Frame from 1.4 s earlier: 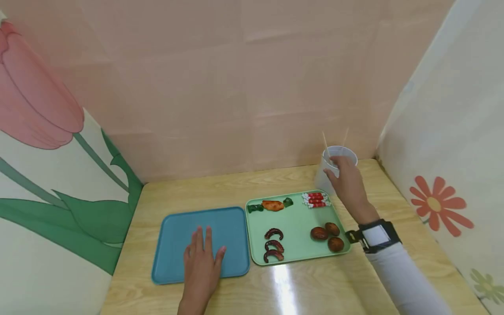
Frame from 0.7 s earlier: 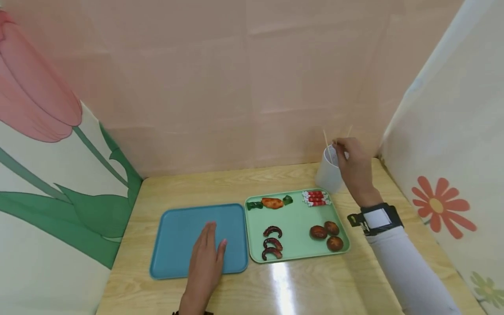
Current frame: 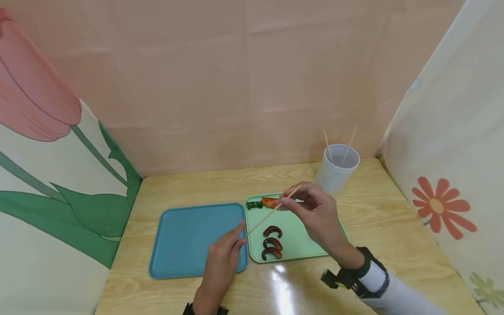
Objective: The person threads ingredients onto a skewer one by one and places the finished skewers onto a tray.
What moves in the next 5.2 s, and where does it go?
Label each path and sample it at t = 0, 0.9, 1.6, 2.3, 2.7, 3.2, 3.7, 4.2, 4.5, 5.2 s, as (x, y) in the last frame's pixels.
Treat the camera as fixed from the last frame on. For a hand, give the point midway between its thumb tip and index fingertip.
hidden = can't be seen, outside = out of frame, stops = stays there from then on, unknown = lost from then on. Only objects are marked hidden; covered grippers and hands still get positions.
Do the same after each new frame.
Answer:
wooden skewer: (273, 211) (243, 217) (241, 217) (247, 219) (249, 219) (250, 220) (249, 221) (246, 221) (245, 220) (252, 216)
curved dark red toy sausage: (272, 251) (266, 252) (266, 248) (277, 185) (277, 185) (273, 187) (268, 188) (266, 189) (263, 194) (248, 212)
left hand: (259, 232) (243, 243) (242, 242) (240, 241) (241, 242) (243, 242) (241, 241) (237, 242) (235, 242) (243, 238)
right hand: (299, 201) (280, 248) (281, 243) (292, 184) (292, 183) (288, 186) (286, 188) (282, 193) (281, 199) (263, 215)

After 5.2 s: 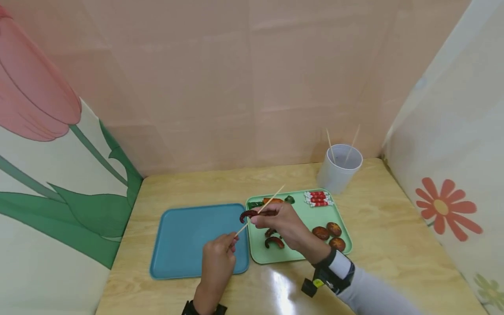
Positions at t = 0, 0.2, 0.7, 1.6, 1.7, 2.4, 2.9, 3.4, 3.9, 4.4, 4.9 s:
wooden skewer: (254, 217) (254, 218) (237, 215) (238, 216) (238, 216) (247, 220) (250, 220) (247, 219) (250, 216) (240, 213) (236, 214)
curved dark red toy sausage: (250, 214) (250, 214) (235, 214) (236, 215) (237, 215) (244, 219) (247, 219) (244, 217) (248, 213) (238, 209) (234, 212)
curved dark red toy sausage: (275, 241) (275, 241) (269, 242) (269, 222) (272, 208) (277, 185) (270, 191) (266, 189) (255, 200) (248, 197) (244, 200)
left hand: (244, 239) (244, 239) (232, 240) (233, 240) (233, 241) (238, 242) (239, 242) (237, 241) (240, 238) (231, 235) (228, 237)
right hand: (265, 217) (265, 217) (282, 241) (280, 224) (282, 208) (292, 183) (284, 190) (283, 191) (273, 205) (278, 205) (283, 230)

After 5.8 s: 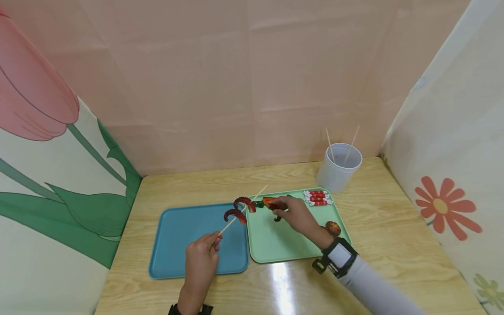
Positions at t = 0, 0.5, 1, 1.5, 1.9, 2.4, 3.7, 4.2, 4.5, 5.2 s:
wooden skewer: (237, 217) (241, 217) (241, 218) (237, 219) (240, 220) (243, 221) (247, 221) (228, 219) (176, 233) (169, 241)
curved dark red toy sausage: (235, 213) (238, 216) (238, 217) (235, 217) (236, 219) (238, 220) (244, 220) (225, 220) (178, 226) (171, 234)
curved dark red toy sausage: (245, 201) (248, 204) (248, 206) (245, 206) (247, 208) (249, 208) (255, 208) (234, 207) (182, 214) (173, 223)
curved dark red toy sausage: (278, 210) (278, 192) (277, 191) (276, 197) (280, 187) (274, 185) (266, 199) (245, 197) (186, 203) (178, 211)
left hand: (230, 237) (231, 240) (232, 241) (229, 241) (229, 242) (230, 242) (235, 242) (219, 244) (185, 251) (177, 264)
right hand: (284, 209) (287, 194) (287, 195) (286, 196) (287, 188) (289, 186) (281, 199) (278, 194) (290, 192) (302, 194)

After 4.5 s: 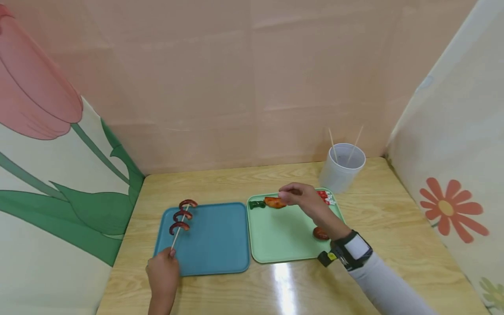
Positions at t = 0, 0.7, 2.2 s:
wooden skewer: (178, 232) (171, 241) (172, 242)
curved dark red toy sausage: (180, 225) (173, 233) (174, 234)
curved dark red toy sausage: (184, 214) (175, 222) (177, 222)
curved dark red toy sausage: (188, 202) (180, 210) (180, 212)
left hand: (187, 251) (179, 263) (188, 248)
right hand: (293, 192) (304, 194) (343, 133)

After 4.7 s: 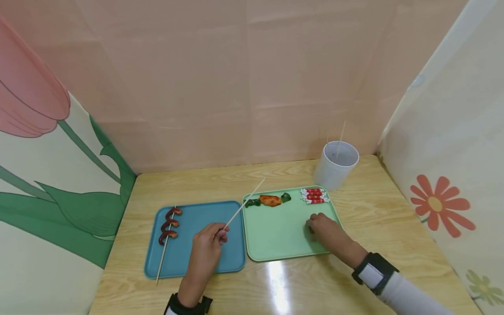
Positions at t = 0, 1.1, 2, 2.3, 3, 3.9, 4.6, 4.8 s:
wooden skewer: (240, 209) (257, 215) (260, 211) (258, 212) (262, 203) (246, 208) stops
round brown toy mushroom: (312, 227) (290, 185) (288, 183) (285, 185) (251, 217) (234, 224) stops
round brown toy mushroom: hidden hidden hidden (333, 224) (333, 224) (325, 221) (325, 223) (317, 212)
left hand: (239, 229) (249, 237) (253, 237) (249, 236) (251, 227) (234, 233) stops
right hand: (323, 233) (302, 185) (300, 185) (300, 183) (261, 216) (337, 221) (336, 225) (324, 215)

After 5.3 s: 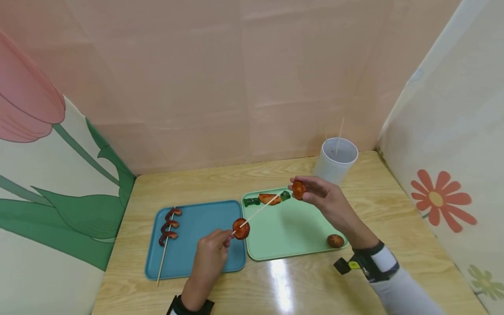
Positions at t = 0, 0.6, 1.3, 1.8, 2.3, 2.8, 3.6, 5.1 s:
wooden skewer: (256, 214) (260, 214) (260, 213) (265, 209) (245, 209) (244, 209) (247, 210) (255, 213)
round brown toy mushroom: (241, 228) (244, 229) (246, 228) (249, 223) (232, 224) (231, 224) (232, 224) (239, 227)
round brown toy mushroom: (298, 189) (290, 188) (278, 199) (264, 211) (245, 212) (245, 211) (246, 214) (251, 217)
round brown toy mushroom: (335, 241) (335, 241) (335, 241) (335, 241) (333, 238) (331, 237) (313, 225) (286, 189)
left hand: (240, 238) (243, 238) (245, 235) (246, 231) (231, 234) (230, 234) (231, 234) (238, 236)
right hand: (311, 187) (304, 183) (292, 193) (278, 208) (327, 231) (342, 242) (321, 224) (300, 190)

